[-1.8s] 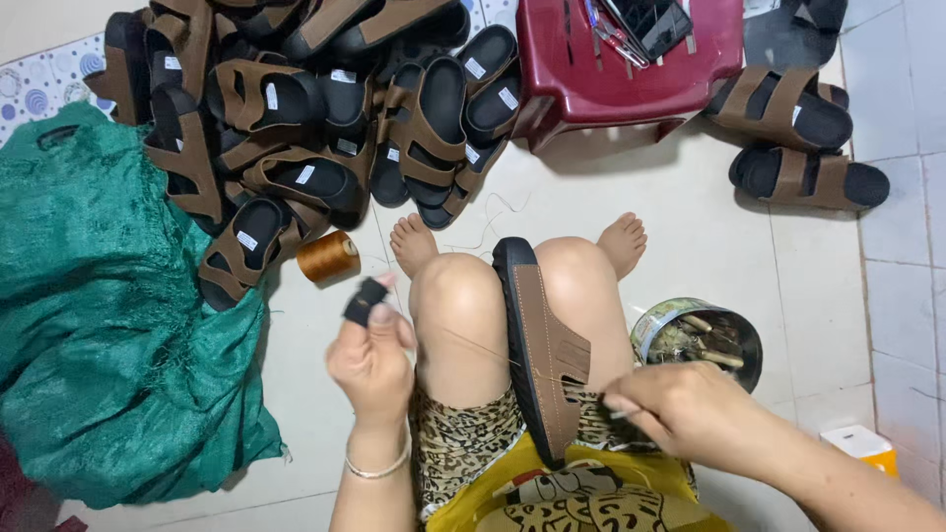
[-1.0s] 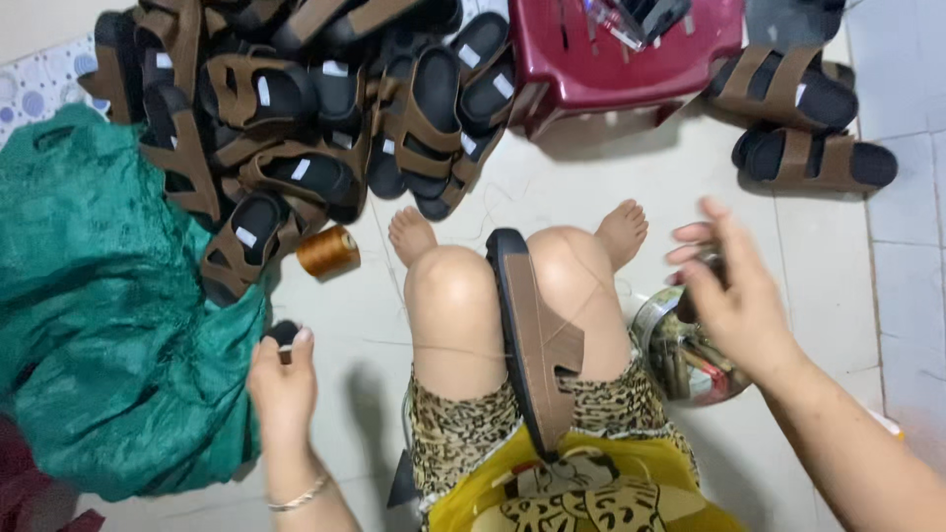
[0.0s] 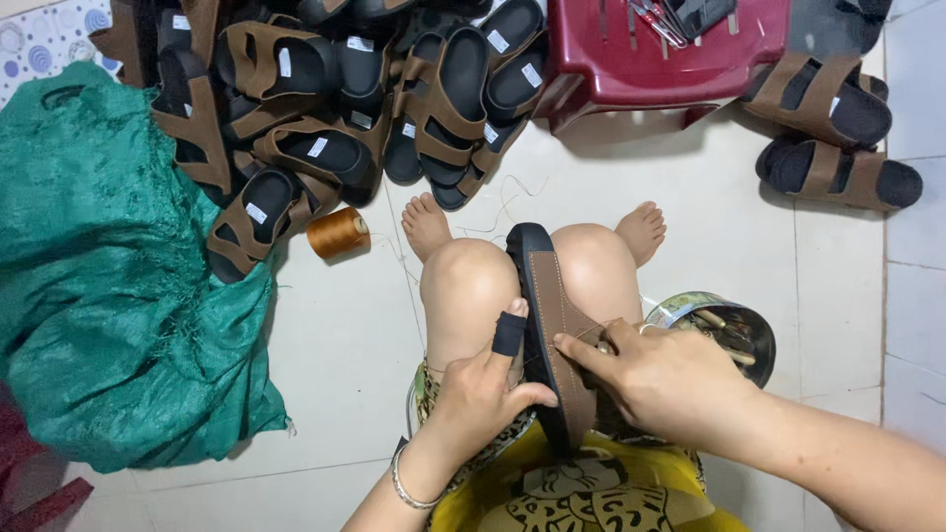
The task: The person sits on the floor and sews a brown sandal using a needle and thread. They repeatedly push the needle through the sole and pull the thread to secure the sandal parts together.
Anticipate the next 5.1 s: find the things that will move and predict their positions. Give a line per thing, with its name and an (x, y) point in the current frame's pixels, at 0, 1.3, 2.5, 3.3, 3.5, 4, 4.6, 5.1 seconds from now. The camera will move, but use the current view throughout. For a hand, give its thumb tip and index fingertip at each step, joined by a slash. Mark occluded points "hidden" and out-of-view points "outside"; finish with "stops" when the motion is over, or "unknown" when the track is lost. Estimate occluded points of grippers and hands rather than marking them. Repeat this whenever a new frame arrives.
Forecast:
brown sandal with black sole: (550, 337) (561, 345) (561, 345) (561, 345) (561, 345) (561, 345) (562, 344) (577, 385)
sewing needle with handle (awl): (599, 346) (659, 353) (561, 375) (649, 360) (635, 403) (634, 292) (622, 351) (637, 394)
golden brown sewing thread: hidden (418, 319) (496, 357) (570, 360) (504, 332) (482, 332) (577, 317) (589, 380)
left hand: (560, 401)/(511, 308) (501, 367)/(475, 393) (521, 452)/(519, 452) (487, 362)/(520, 348) (425, 317)/(426, 273) (340, 267)/(363, 261) (598, 440)/(526, 402) (592, 465)/(541, 438)
right hand: (614, 385)/(565, 342) (681, 365)/(653, 312) (551, 380)/(542, 371) (624, 364)/(607, 311) (626, 410)/(628, 410) (607, 286)/(611, 335) (594, 353)/(593, 303) (613, 398)/(606, 354)

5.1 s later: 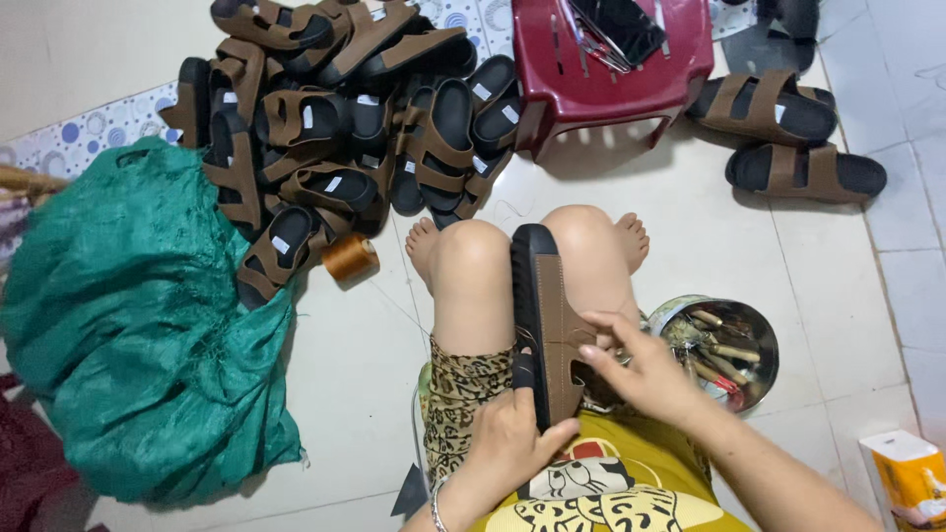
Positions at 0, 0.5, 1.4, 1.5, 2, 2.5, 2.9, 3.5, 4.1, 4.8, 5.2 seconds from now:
brown sandal with black sole: (547, 334) (547, 327) (542, 319) (539, 318) (546, 318) (548, 317) (549, 313) (548, 320) stops
sewing needle with handle (awl): (609, 349) (583, 343) (579, 336) (559, 331) (556, 322) (560, 317) (563, 312) (641, 309) (644, 317) (607, 309) (646, 308)
golden brown sewing thread: (565, 341) (477, 333) (473, 300) (470, 300) (518, 330) (529, 343) (528, 321) (494, 312) (492, 324) (525, 313) (495, 316)
left hand: (576, 423)/(528, 403) (421, 333)/(392, 303) (542, 367)/(519, 290) (541, 366)/(520, 278) (501, 351)/(501, 324) (520, 368)/(521, 370) (519, 315)/(513, 313) (370, 295)/(365, 279) (266, 310)/(247, 335) (209, 274)/(173, 268) (392, 312)/(366, 318)
right hand: (587, 354)/(579, 318) (603, 369)/(568, 337) (607, 374)/(559, 329) (577, 346)/(559, 334) (561, 332)/(556, 302) (563, 329)/(560, 298) (563, 325)/(561, 294) (616, 324)/(603, 324) (613, 325)/(611, 345) (587, 316)/(574, 291) (606, 312)/(596, 309)

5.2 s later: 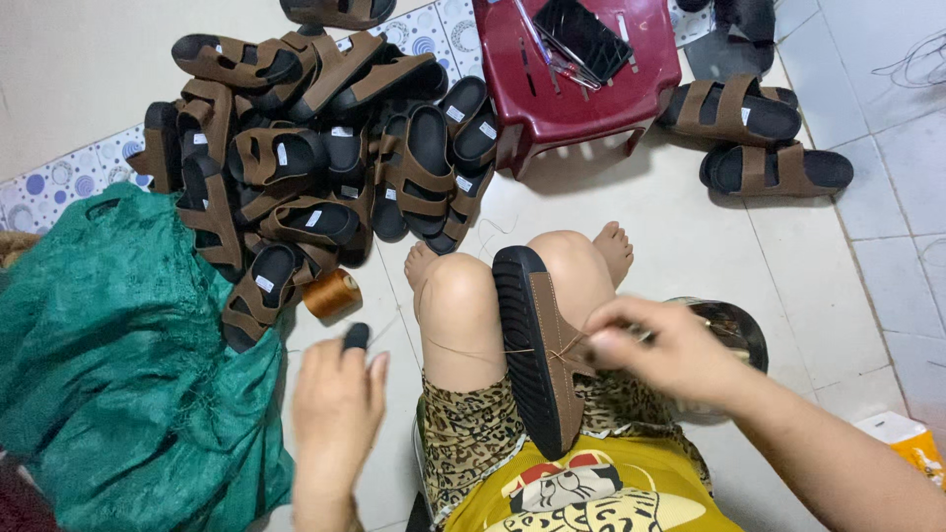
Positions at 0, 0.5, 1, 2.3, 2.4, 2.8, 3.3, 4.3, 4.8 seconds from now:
sewing needle with handle (awl): (636, 334) (644, 338) (615, 339) hidden hidden (603, 346) (593, 347) (579, 349) (539, 342)
golden brown sewing thread: (488, 353) (495, 352) (486, 350) (563, 352) (550, 348) (507, 312) (485, 328) (514, 353) (514, 352)
left hand: (384, 357)/(358, 366) (592, 425)/(554, 442) (569, 386)/(574, 406) (508, 338)/(535, 331) (489, 297)/(511, 281) (447, 224)/(470, 226) (377, 295)/(366, 273) (531, 380)/(509, 303) (538, 375)/(502, 306)
right hand: (597, 340)/(587, 337) (594, 345)/(596, 351) (582, 343)/(582, 360) (588, 379)/(567, 324) (605, 378)/(583, 334) (589, 315)/(570, 355) (648, 313)/(636, 284) (609, 373)/(547, 343) (552, 349)/(527, 315)

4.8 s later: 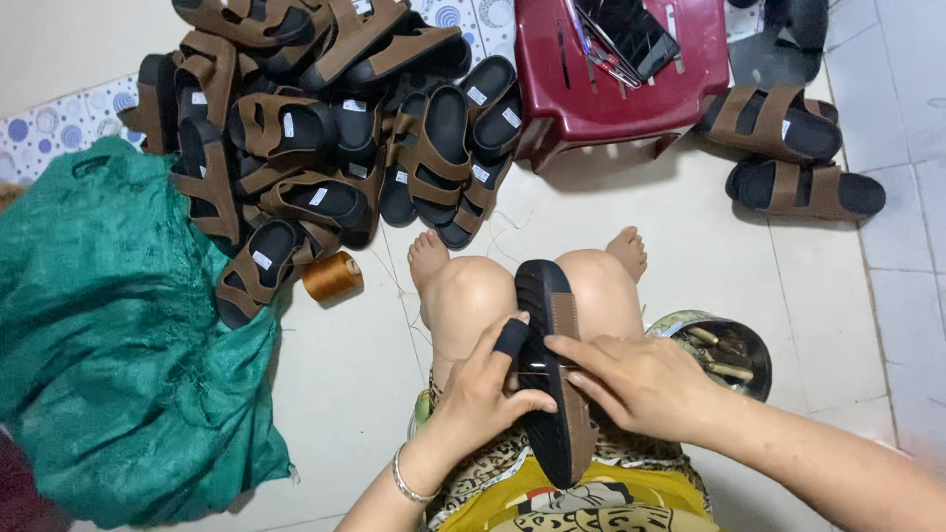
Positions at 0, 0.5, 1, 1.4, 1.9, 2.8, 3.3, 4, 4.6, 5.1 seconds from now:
sewing needle with handle (awl): (562, 371) (586, 369) (589, 367) (581, 366) (612, 373) (646, 372) (827, 227) (633, 402) (643, 369) (616, 367)
golden brown sewing thread: (532, 375) (543, 374) (543, 374) (547, 368) (471, 367) (503, 370) (575, 368) (546, 331) (527, 318) (495, 324)
left hand: (557, 405)/(524, 325) (566, 407)/(532, 328) (562, 397)/(535, 308) (544, 369)/(518, 371) (553, 380)/(539, 393) (606, 431)/(583, 429) (516, 383)/(519, 374) (495, 263)/(491, 230) (450, 224)/(471, 219) (399, 238)/(413, 250)
right hand: (575, 380)/(551, 341) (601, 385)/(582, 331) (605, 375)/(569, 331) (586, 382)/(575, 331) (637, 382)/(593, 351) (604, 387)/(587, 397) (811, 206)/(812, 203) (629, 403)/(635, 414) (603, 374)/(604, 386) (637, 304)/(619, 313)

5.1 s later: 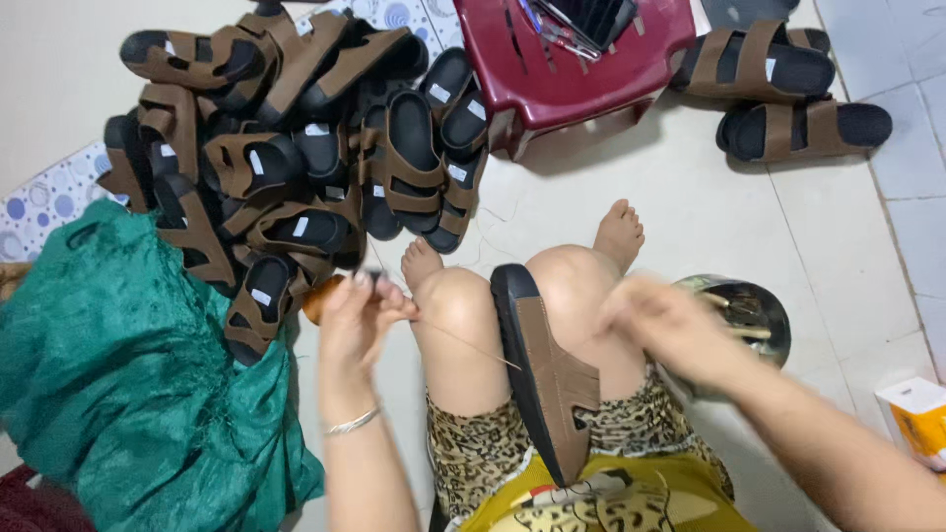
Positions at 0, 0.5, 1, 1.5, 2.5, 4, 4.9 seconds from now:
sewing needle with handle (awl): (595, 378) (575, 376) (586, 370) (551, 376) (606, 360) hidden (620, 379)
golden brown sewing thread: (473, 346) (477, 320) (465, 325) (512, 380) (540, 371) (554, 369) (478, 329)
left hand: (368, 272)/(385, 281) (538, 417)/(511, 353) (542, 416)/(508, 331) (490, 381)/(460, 375) (520, 384)/(510, 349) (481, 392)/(486, 364) (366, 259)/(365, 232)
right hand: (611, 308)/(595, 317) (596, 402)/(556, 373) (595, 403)/(554, 371) (559, 388)/(541, 354) (646, 370)/(598, 344) (621, 297)/(641, 286) (608, 376)/(607, 371)

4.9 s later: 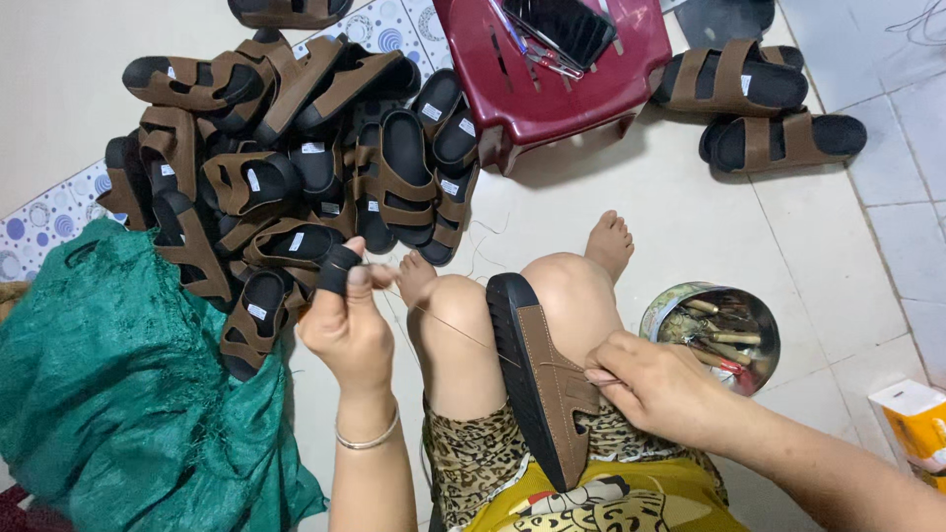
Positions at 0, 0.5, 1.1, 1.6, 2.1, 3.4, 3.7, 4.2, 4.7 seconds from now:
sewing needle with handle (awl): (606, 381) (611, 382) (583, 373) (562, 366) (574, 363) (553, 363) (531, 361) (554, 360) (625, 338)
golden brown sewing thread: (466, 334) (465, 336) (461, 343) (504, 378) (501, 379) (442, 389) (444, 386) (442, 377) (452, 366)
left hand: (356, 267)/(355, 242) (337, 261)/(353, 247) (338, 293)/(320, 307) (523, 408)/(487, 318) (523, 405)/(495, 338) (538, 420)/(541, 418) (535, 413)/(542, 410) (518, 385)/(512, 351) (536, 369)/(540, 404)
right hand: (594, 379)/(593, 374) (572, 393)/(576, 401) (659, 287)/(659, 239) (584, 390)/(541, 367) (577, 401)/(536, 362) (577, 375)/(534, 343) (531, 370)/(518, 335) (579, 373)/(535, 345) (582, 347)/(585, 367)

